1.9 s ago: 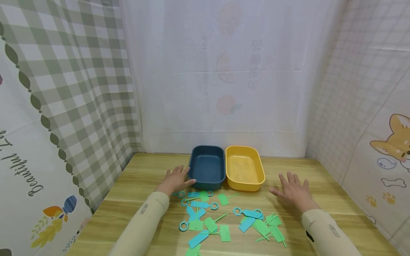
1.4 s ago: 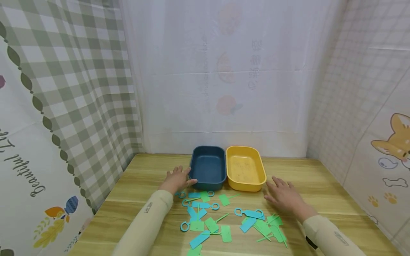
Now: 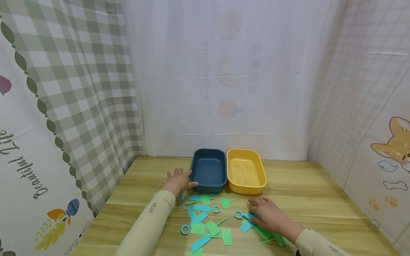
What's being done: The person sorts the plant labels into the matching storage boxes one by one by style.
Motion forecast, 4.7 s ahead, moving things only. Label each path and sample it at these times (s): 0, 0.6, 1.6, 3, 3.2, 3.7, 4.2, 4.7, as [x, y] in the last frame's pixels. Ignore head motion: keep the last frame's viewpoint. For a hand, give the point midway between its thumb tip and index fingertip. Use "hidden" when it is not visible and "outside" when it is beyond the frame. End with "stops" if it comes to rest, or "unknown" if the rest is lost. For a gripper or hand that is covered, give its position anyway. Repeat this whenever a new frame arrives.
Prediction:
blue ring-top plant label: [247, 215] [245, 207] [240, 180] [245, 182] stops
right hand: [253, 218] [247, 211] [249, 188] [254, 176] [255, 175] [253, 177] [241, 183] [214, 228]

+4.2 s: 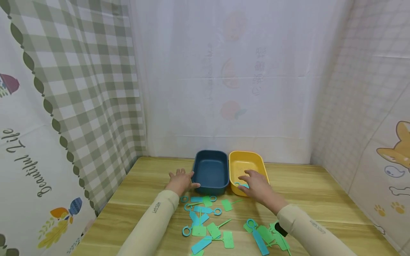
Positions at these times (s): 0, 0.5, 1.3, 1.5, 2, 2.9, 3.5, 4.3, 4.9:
green T-shaped plant label: [198, 254] [198, 254] [198, 254] outside [195, 255] [214, 198] [217, 174] [208, 182] [208, 182]
right hand: [243, 185] [215, 230] outside outside outside [231, 201] [232, 180] [230, 171] [238, 175]

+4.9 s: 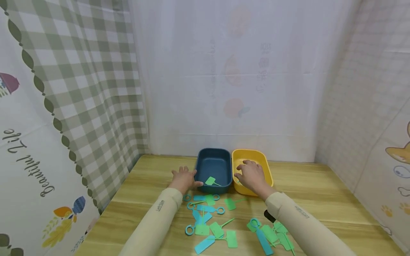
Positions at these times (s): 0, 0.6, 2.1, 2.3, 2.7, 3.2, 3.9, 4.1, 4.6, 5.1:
green T-shaped plant label: [269, 233] [269, 233] [269, 233] [269, 233] [268, 232] [265, 225] [261, 214] [260, 212] [250, 203] [239, 189]
right hand: [241, 174] [242, 185] [286, 227] [286, 226] [286, 225] [288, 223] [288, 218] [286, 217] [276, 208] [264, 196]

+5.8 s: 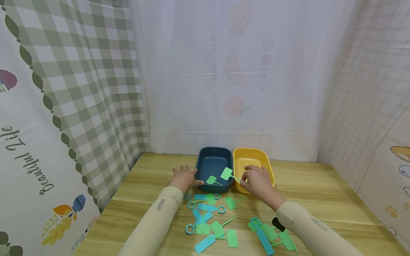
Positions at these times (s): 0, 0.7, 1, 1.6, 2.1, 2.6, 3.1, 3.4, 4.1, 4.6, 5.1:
green T-shaped plant label: [227, 174] [218, 165] [207, 174] stops
right hand: [248, 184] [236, 177] [229, 171] [238, 173] [241, 182] [250, 197] [262, 209] [269, 215] [258, 221] stops

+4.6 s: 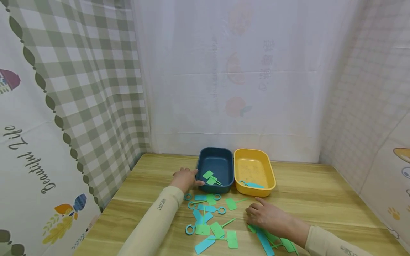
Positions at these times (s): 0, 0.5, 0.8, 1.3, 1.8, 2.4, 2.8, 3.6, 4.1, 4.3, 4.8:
blue ring-top plant label: [265, 241] [262, 242] [254, 241] [250, 238] [246, 229] [241, 207] [241, 194] [244, 183] [247, 178] [249, 175] [255, 169]
right hand: [257, 222] [258, 221] [257, 221] [257, 222] [259, 218] [260, 209] [262, 199] [264, 193] [267, 189] [268, 186] [270, 181]

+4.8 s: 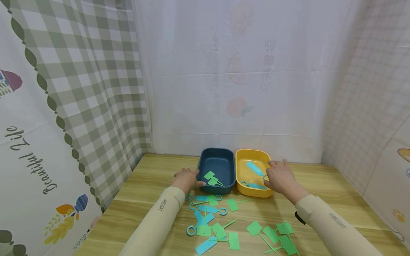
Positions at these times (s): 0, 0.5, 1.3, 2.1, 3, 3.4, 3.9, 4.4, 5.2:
green T-shaped plant label: [254, 229] [254, 229] [254, 229] [254, 229] [247, 225] [247, 224] [246, 223] [245, 221] [243, 220]
right hand: [272, 181] [271, 179] [272, 187] [268, 224] [260, 233] [257, 232] [268, 237] [268, 230] [270, 226]

